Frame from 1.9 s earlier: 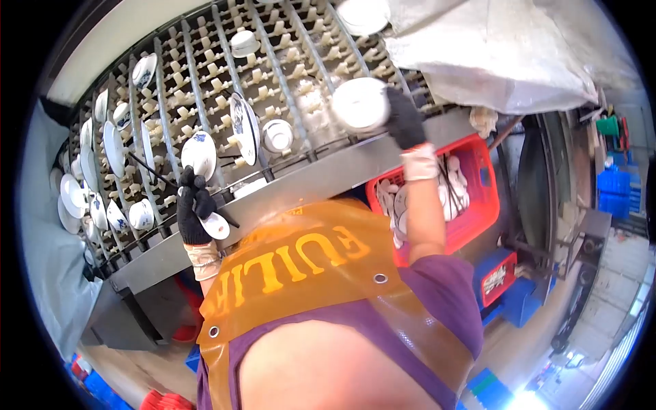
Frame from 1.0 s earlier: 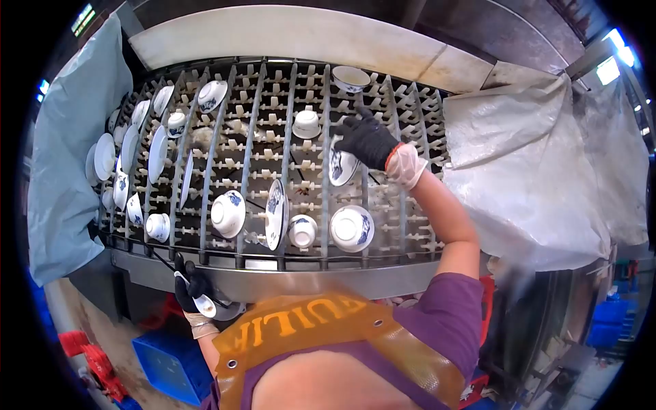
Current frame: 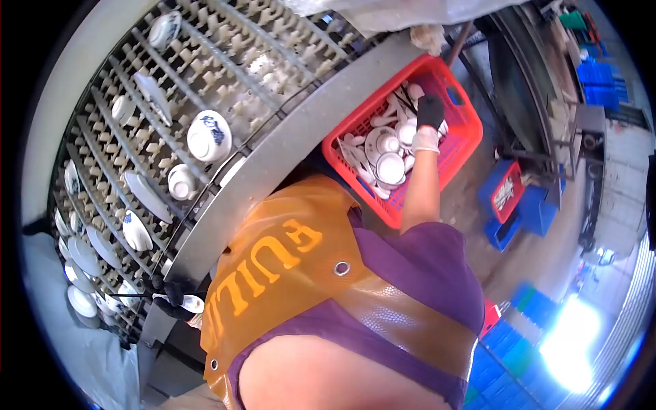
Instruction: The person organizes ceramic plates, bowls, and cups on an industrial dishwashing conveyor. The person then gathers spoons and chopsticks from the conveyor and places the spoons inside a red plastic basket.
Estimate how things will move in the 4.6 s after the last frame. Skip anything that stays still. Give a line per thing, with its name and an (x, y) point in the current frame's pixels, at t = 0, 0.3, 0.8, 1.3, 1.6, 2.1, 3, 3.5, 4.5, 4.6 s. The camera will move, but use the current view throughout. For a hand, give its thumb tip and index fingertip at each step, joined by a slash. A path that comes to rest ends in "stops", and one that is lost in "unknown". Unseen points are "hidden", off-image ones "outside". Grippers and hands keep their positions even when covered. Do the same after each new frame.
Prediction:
small white bowl: (390, 169) (394, 169) (398, 155) (222, 68) (214, 66) stops
small blue-patterned bowl: (409, 133) (409, 133) hidden hidden hidden (424, 120) (270, 68) (286, 58) stops
blue-patterned white plate: (380, 143) (380, 143) (380, 143) (380, 143) (380, 143) (380, 143) (380, 143) (380, 143) (462, 122) (471, 104)
white ceramic spoon: (191, 303) (189, 302) (198, 296) (204, 292) (210, 282) (210, 278) (224, 263) (230, 256) (251, 235) (255, 232)
few black chopsticks: (141, 295) (141, 290) (153, 294) (151, 290) (165, 283) (158, 267) (170, 254) (175, 246) (180, 226) (184, 224)
left hand: (156, 297)/(148, 276) (156, 296)/(149, 275) (162, 296)/(151, 273) (167, 290)/(155, 267) (170, 287)/(170, 269) (166, 269)/(167, 248) (181, 257)/(178, 232) (190, 249)/(180, 224) (202, 227)/(190, 198) (207, 224)/(192, 194)
right hand: (414, 98)/(418, 99) (388, 156)/(399, 144) (405, 143)/(404, 137) (252, 48)/(222, 46) (327, 67)/(314, 59) (423, 129)/(436, 124) (268, 76)/(267, 45) (426, 110)/(429, 110) (459, 111)/(460, 107) (464, 97)/(461, 89)

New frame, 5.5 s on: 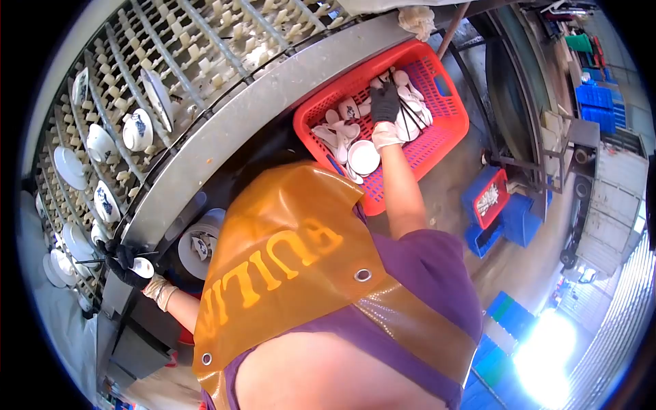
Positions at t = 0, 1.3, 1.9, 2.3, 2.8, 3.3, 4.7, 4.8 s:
white ceramic cup: (348, 109) (363, 107) (194, 93) (182, 94) stops
white ceramic cup: (380, 82) (281, 41) (281, 41) (266, 46) stops
blue-patterned white bowl: (364, 157) (364, 157) (364, 157) (364, 157) (375, 152) (391, 101) (205, 32) (205, 32)
white ceramic spoon: (140, 268) (144, 254) (149, 245) (151, 237) (151, 229) (154, 224) (165, 199) (170, 198)
few black chopsticks: (100, 260) (100, 242) (100, 238) (105, 227) (111, 213) (103, 207) (117, 186) (121, 182)
left hand: (108, 260)/(99, 240) (111, 241)/(106, 222) (113, 234)/(105, 212) (114, 229)/(110, 210) (115, 216)/(114, 197) (117, 212)/(113, 187) (132, 186)/(131, 164) (137, 184)/(136, 161)
right hand: (371, 89)/(378, 84) (361, 113)/(360, 101) (196, 78)/(196, 67) (273, 41)/(275, 35) (380, 142)/(386, 134) (391, 91)/(385, 82) outside outside

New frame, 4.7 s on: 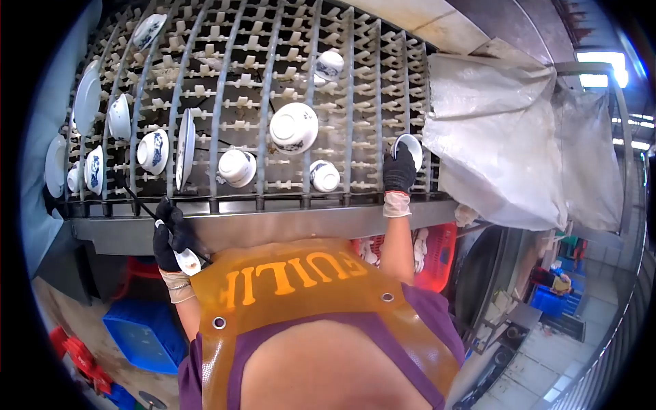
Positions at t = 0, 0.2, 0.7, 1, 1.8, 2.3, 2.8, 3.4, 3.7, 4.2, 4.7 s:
small white bowl: (408, 153) (393, 134) (356, 133) stops
blue-patterned white plate: (391, 255) (391, 255) (391, 255) (391, 255) (408, 266) (450, 205) (414, 153) stops
small white bowl: hidden hidden hidden hidden hidden (401, 259) (401, 259) (414, 258) (462, 241) (428, 177) (428, 177)
white ceramic spoon: (187, 260) (191, 260) (203, 266) (210, 268) (241, 273) (240, 270) (256, 274) (290, 280) (285, 276) hidden hidden
few black chopsticks: (146, 209) (152, 209) (174, 219) (191, 212) (232, 226) (222, 211) (246, 221) (287, 230) (279, 225) hidden hidden
left hand: (161, 225)/(168, 200) (167, 227)/(173, 199) (188, 217)/(197, 196) (198, 226)/(207, 206) (232, 232)/(247, 219) (234, 231)/(240, 204) (253, 236)/(259, 215) (288, 246)/(299, 219) (285, 241)/(290, 210) unknown
right hand: (388, 152)/(404, 143) (389, 144)/(396, 131) (427, 208)/(435, 204) (396, 268)/(401, 266) (420, 272)/(419, 266) (461, 233)/(461, 232) (442, 232)/(448, 229) (413, 255)/(411, 257) (464, 250)/(471, 245) (474, 224)/(478, 221) (434, 253)/(436, 252)

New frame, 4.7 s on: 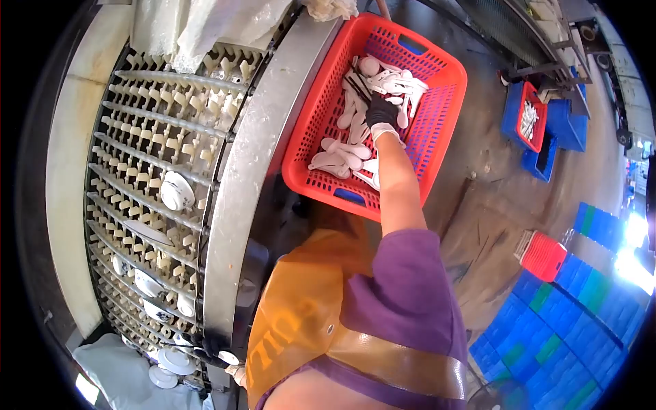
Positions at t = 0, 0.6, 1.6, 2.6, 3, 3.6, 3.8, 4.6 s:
white ceramic cup: (369, 67) (369, 67) (359, 78) (186, 163) stops
white ceramic spoon: hidden hidden (231, 334) (235, 322) (235, 313) (247, 223) (266, 206) hidden
few black chopsticks: hidden hidden (189, 326) (188, 305) (194, 298) (163, 222) hidden hidden
bunch of black chopsticks: (366, 94) (388, 80) (368, 73) (411, 106) (399, 115) (225, 197) (238, 186) (295, 111)
right hand: (373, 106)/(376, 100) (394, 94)/(399, 98) (350, 83)/(350, 67) (406, 117)/(409, 117) (403, 104)/(403, 105) (250, 222)/(248, 220) (259, 206)/(253, 204) (303, 131)/(295, 121)

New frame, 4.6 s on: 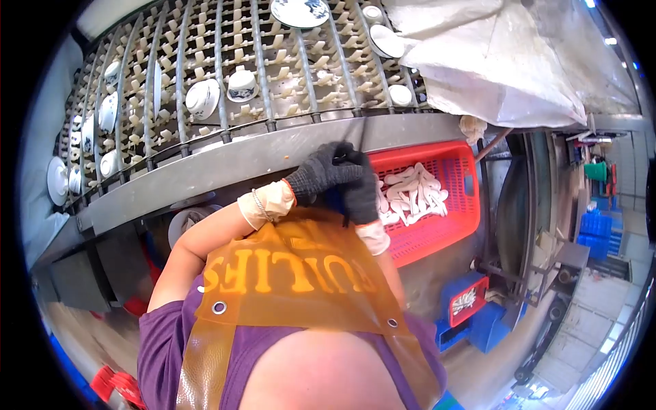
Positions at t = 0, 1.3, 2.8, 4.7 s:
bunch of black chopsticks: (355, 154) (166, 150) (211, 259) (282, 249)
white ceramic bowl: (386, 41) (358, 24) outside outside
left hand: (351, 160)/(346, 147) (166, 165)/(158, 158) (223, 261)/(222, 259) (283, 242)/(286, 241)
right hand: (342, 170)/(344, 158) (357, 38)/(365, 30) (330, 299)/(328, 299) (320, 210)/(318, 207)

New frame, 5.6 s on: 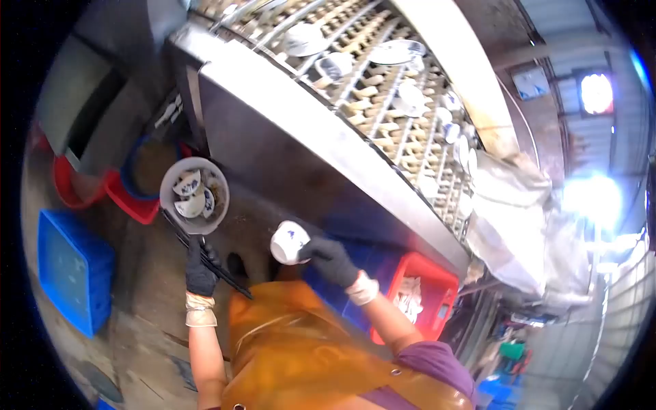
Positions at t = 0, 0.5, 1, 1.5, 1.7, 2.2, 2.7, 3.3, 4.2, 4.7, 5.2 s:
bunch of black chopsticks: (208, 259) (344, 110) (351, 95) (356, 103) (361, 105) (371, 118) (378, 125) (391, 139) (395, 147) (406, 155) (416, 164)
small blue-patterned bowl: (290, 243) (391, 132) stops
blue-patterned white cup: (451, 132) (451, 132) (448, 128) (408, 144) stops
white ceramic cup: hidden (452, 102) (452, 102) (449, 98) (439, 92) (424, 90) stops
white ceramic cup: hidden (468, 131) (468, 131) (468, 131) (468, 131) (468, 131) (457, 119) (449, 119) stops
white ceramic bowl: (473, 162) (473, 162) (473, 162) (473, 162) (473, 162) (473, 162) (473, 162) (467, 167) (453, 154) stops
small white bowl: hidden hidden hidden hidden hidden hidden (507, 167) (507, 167) (482, 166) (473, 150) (473, 150)
white ceramic spoon: hidden hidden hidden hidden hidden hidden hidden (495, 164) (480, 161) (481, 179) (462, 294)
left hand: (200, 243)/(210, 246) (354, 133)/(346, 132) (347, 101)/(344, 89) (353, 111)/(354, 101) (358, 115)/(359, 104) (368, 123)/(372, 108) (378, 131)/(377, 119) (390, 144)/(391, 133) (395, 157)/(394, 144) (405, 166)/(405, 153) (413, 175)/(414, 164)
right hand: (319, 259)/(313, 259) (408, 136)/(408, 132) (450, 125)/(455, 122) (449, 96)/(454, 92) (453, 91)/(455, 89) (467, 102)/(472, 104) (466, 123)/(463, 123) (463, 175)/(471, 164) (471, 162)/(473, 163) (476, 173)/(476, 169) (464, 289)/(466, 287)

